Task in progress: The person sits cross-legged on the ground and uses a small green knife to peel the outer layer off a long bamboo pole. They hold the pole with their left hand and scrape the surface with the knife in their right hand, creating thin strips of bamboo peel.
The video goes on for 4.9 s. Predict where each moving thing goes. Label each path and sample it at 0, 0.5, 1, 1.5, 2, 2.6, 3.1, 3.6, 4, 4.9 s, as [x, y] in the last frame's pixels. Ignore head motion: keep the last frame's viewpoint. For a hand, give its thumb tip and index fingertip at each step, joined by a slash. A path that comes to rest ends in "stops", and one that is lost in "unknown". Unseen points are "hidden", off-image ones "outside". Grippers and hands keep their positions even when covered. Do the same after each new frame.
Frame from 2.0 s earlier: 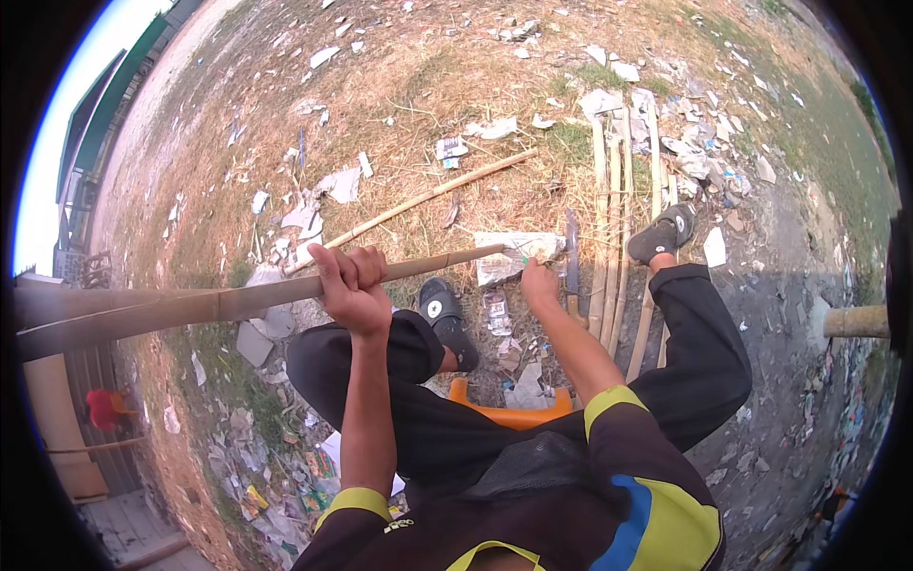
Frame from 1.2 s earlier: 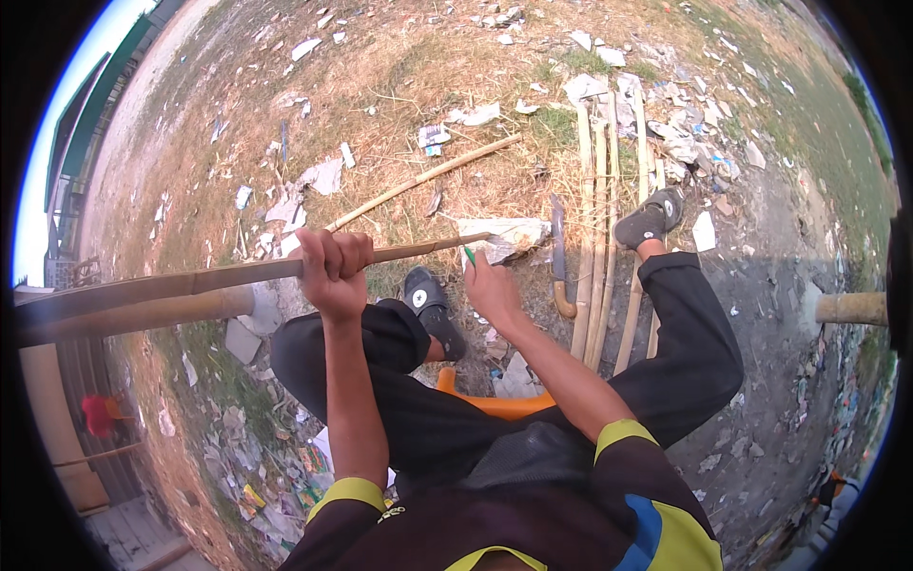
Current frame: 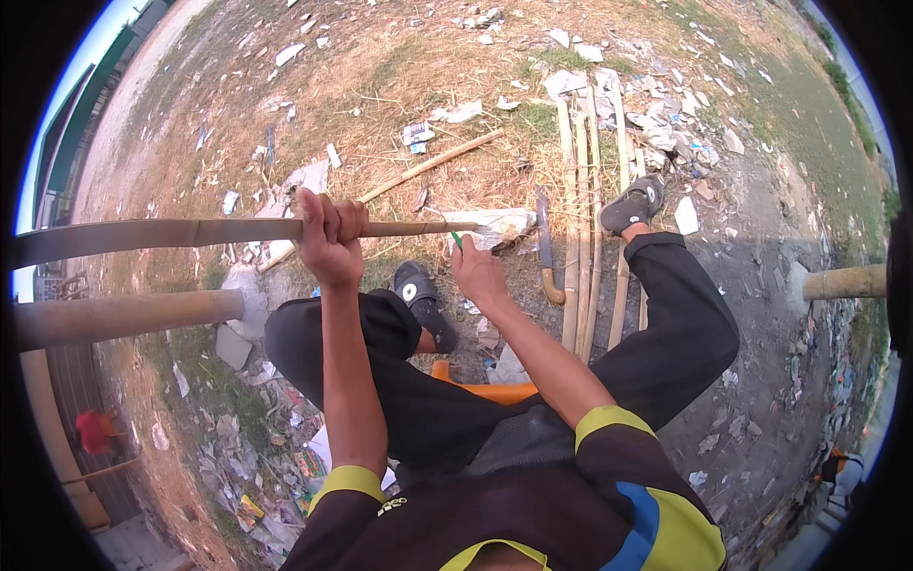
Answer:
long split bamboo pole: [278, 230] [301, 223] [270, 253] [278, 235] [269, 244] [271, 243] [270, 243] [261, 242] [273, 246] [277, 243]
small green-handled knife: [458, 238] [478, 240] [452, 241] [486, 239] [478, 235] [488, 242] [487, 240] [505, 233] [488, 233] [447, 243]
left hand: [295, 196]/[324, 236] [329, 187]/[347, 229] [274, 218]/[312, 251] [284, 200]/[319, 237] [271, 207]/[306, 243] [276, 206]/[313, 244] [276, 205]/[310, 244] [265, 204]/[300, 238] [283, 207]/[317, 244] [310, 207]/[321, 253]
right hand: [456, 250]/[466, 250] [475, 250]/[483, 253] [457, 250]/[467, 251] [485, 246]/[494, 249] [477, 243]/[484, 244] [487, 249]/[496, 249] [489, 249]/[497, 249] [504, 239]/[513, 237] [493, 246]/[498, 242] [449, 257]/[459, 254]

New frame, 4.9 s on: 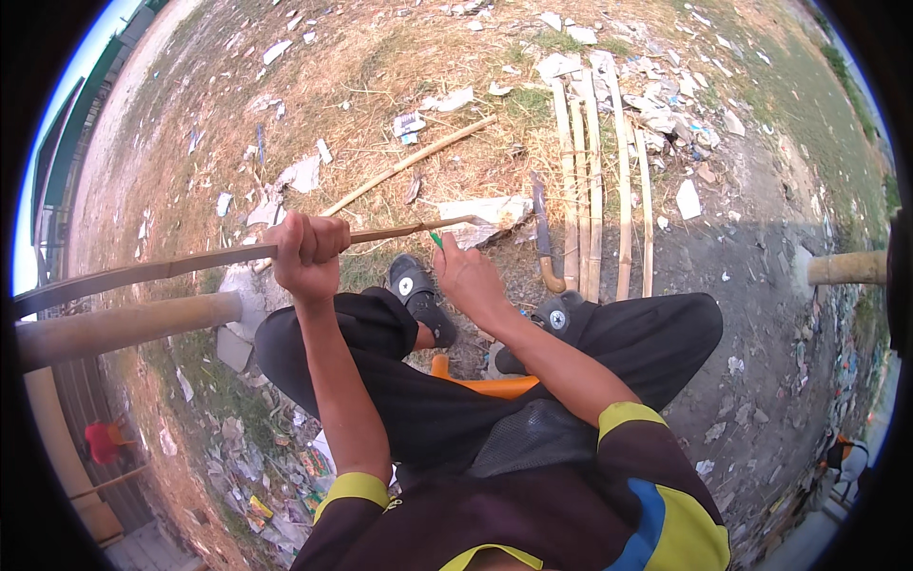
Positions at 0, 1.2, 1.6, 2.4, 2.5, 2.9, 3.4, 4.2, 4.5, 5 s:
long split bamboo pole: [255, 253] [259, 251] [266, 246] [260, 246] [259, 244] [269, 249] [256, 249] [274, 255] [272, 255] [269, 248]
small green-handled knife: [437, 238] [451, 225] [464, 232] [481, 245] [482, 239] [488, 232] [464, 216] [459, 242] [458, 244] [469, 238]
left hand: [285, 214]/[301, 259] [283, 211]/[305, 250] [286, 207]/[307, 247] [281, 209]/[308, 251] [275, 205]/[305, 246] [290, 211]/[314, 253] [273, 209]/[303, 250] [340, 234]/[327, 268] [328, 223]/[315, 259] [331, 213]/[316, 248]
right hand: [440, 253]/[450, 249] [455, 238]/[464, 237] [463, 243]/[471, 244] [482, 254]/[492, 256] [478, 247]/[488, 250] [488, 240]/[497, 240] [468, 224]/[477, 226] [458, 252]/[469, 252] [460, 246]/[470, 246] [469, 239]/[477, 241]

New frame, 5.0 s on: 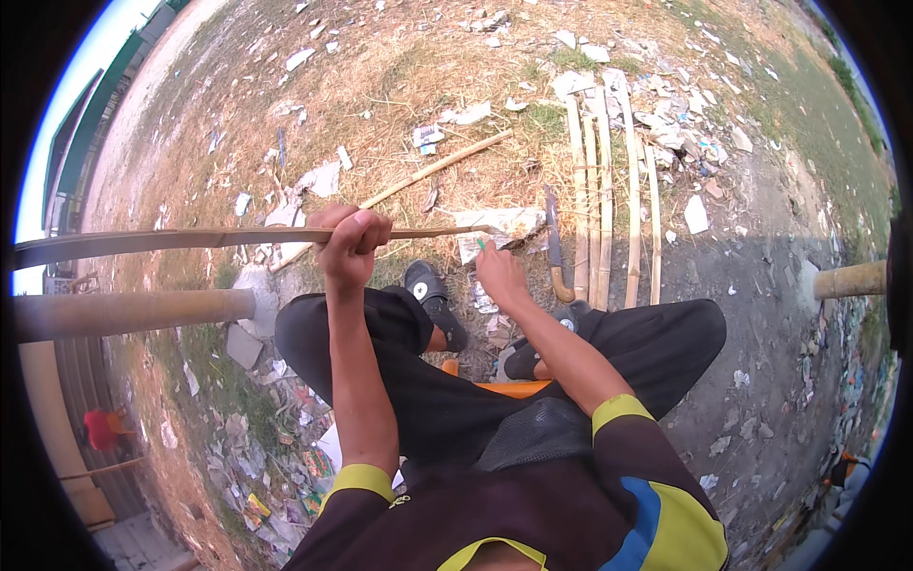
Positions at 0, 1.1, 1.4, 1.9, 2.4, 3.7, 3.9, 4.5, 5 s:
long split bamboo pole: [297, 236] [282, 236] [291, 231] [294, 234] [303, 231] [306, 223] [309, 223] [290, 225] [294, 217]
small green-handled knife: [482, 244] [454, 242] [447, 238] [451, 245] [475, 246] [483, 239] [481, 233] [482, 240] [496, 241]
left hand: [357, 206]/[341, 239] [310, 198]/[320, 240] [321, 195]/[328, 238] [333, 200]/[330, 241] [342, 196]/[339, 239] [343, 193]/[339, 233] [349, 194]/[344, 234] [328, 192]/[328, 232] [330, 182]/[330, 226]
right hand: [482, 245]/[490, 248] [455, 253]/[467, 255] [450, 250]/[462, 251] [453, 257]/[463, 259] [474, 254]/[485, 257] [481, 249]/[490, 252] [484, 242]/[493, 245] [482, 247]/[490, 252] [491, 247]/[497, 252]

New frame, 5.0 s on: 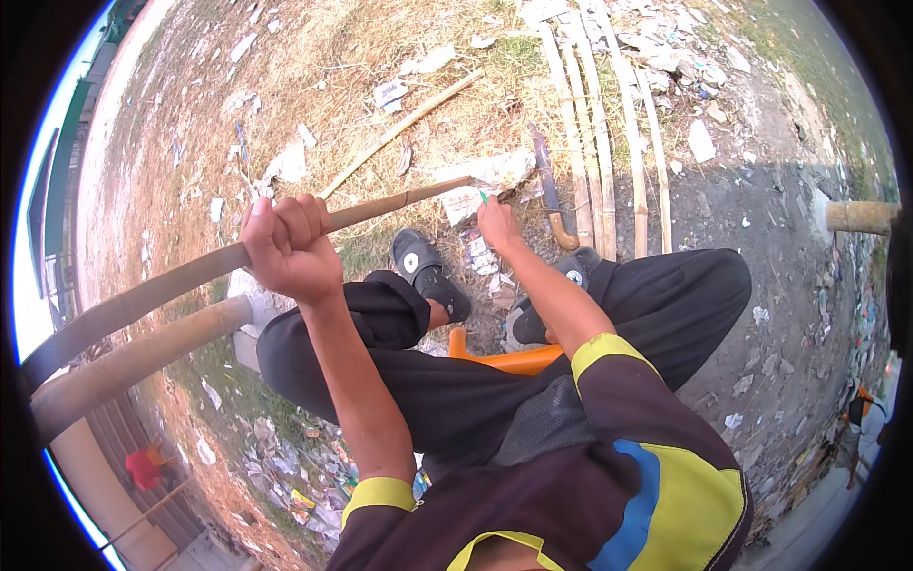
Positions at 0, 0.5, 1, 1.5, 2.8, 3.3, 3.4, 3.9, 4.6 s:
small green-handled knife: [484, 197] [467, 196] [437, 208] [448, 194] [464, 195] [469, 188] [471, 193] [472, 181] [486, 190]
left hand: [255, 204]/[274, 252] [242, 216]/[268, 260] [243, 219]/[270, 262] [239, 217]/[265, 262] [245, 214]/[267, 258] [246, 211]/[268, 255] [251, 211]/[270, 256] [238, 216]/[264, 257] [261, 210]/[282, 253]
right hand: [479, 204]/[487, 208] [469, 206]/[478, 209] [439, 218]/[451, 218] [450, 205]/[462, 208] [467, 206]/[477, 209] [473, 197]/[481, 197] [476, 198]/[483, 197] [485, 187]/[490, 190] [495, 197]/[499, 195]

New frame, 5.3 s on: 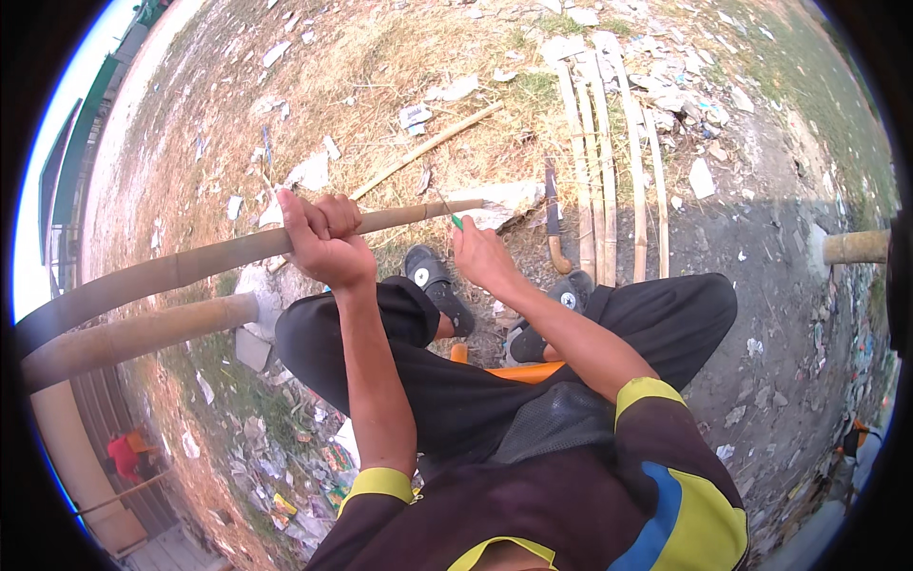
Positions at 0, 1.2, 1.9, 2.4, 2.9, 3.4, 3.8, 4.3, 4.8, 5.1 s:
long split bamboo pole: [267, 244] [278, 233] [268, 235] [271, 225] [265, 231] [263, 235] [269, 236] [276, 238] [289, 227] [281, 225]
small green-handled knife: [456, 221] [487, 219] [478, 216] [497, 217] [509, 210] [447, 219] [462, 216] [461, 221] [472, 226] [477, 212]
left hand: [277, 198]/[312, 235] [298, 188]/[325, 232] [287, 192]/[313, 233] [291, 184]/[314, 227] [284, 186]/[307, 228] [285, 190]/[307, 235] [298, 194]/[317, 237] [314, 196]/[323, 240] [337, 185]/[337, 235] [322, 188]/[329, 236]
right hand: [456, 230]/[465, 228] [487, 228]/[496, 228] [478, 224]/[486, 227] [495, 223]/[504, 225] [514, 215]/[515, 212] [448, 229]/[456, 231] [461, 227]/[474, 232] [458, 229]/[471, 234] [474, 230]/[488, 237] [473, 220]/[486, 226]

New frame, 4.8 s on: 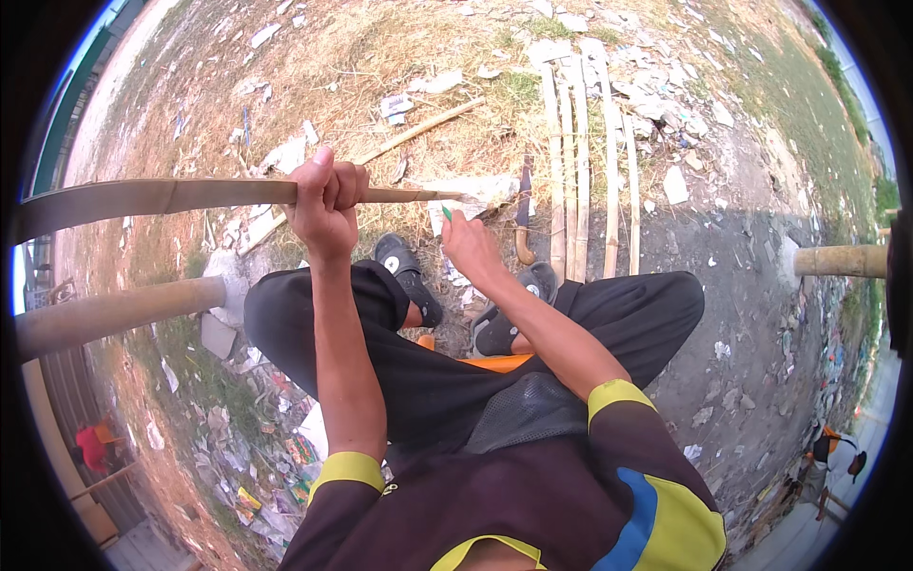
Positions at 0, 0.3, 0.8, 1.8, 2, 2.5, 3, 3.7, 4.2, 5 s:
long split bamboo pole: [268, 193] [261, 191] [266, 193] [259, 189] [250, 197] [247, 199] [247, 212] [257, 208] stops
small green-handled knife: [447, 213] [452, 200] [454, 210] [472, 210] [469, 213] [469, 208] [424, 205] [449, 208] stops
left hand: [321, 153]/[316, 205] [306, 155]/[307, 206] [310, 154]/[307, 204] [304, 151]/[304, 200] [282, 155]/[297, 203] [273, 153]/[292, 199] [271, 163]/[290, 212] [282, 156]/[301, 203] stops
right hand: [449, 217]/[462, 225] [448, 208]/[460, 215] [452, 217]/[463, 224] [469, 214]/[479, 218] [466, 218]/[476, 223] [472, 216]/[479, 217] [425, 216]/[435, 217] [449, 217]/[457, 217] stops

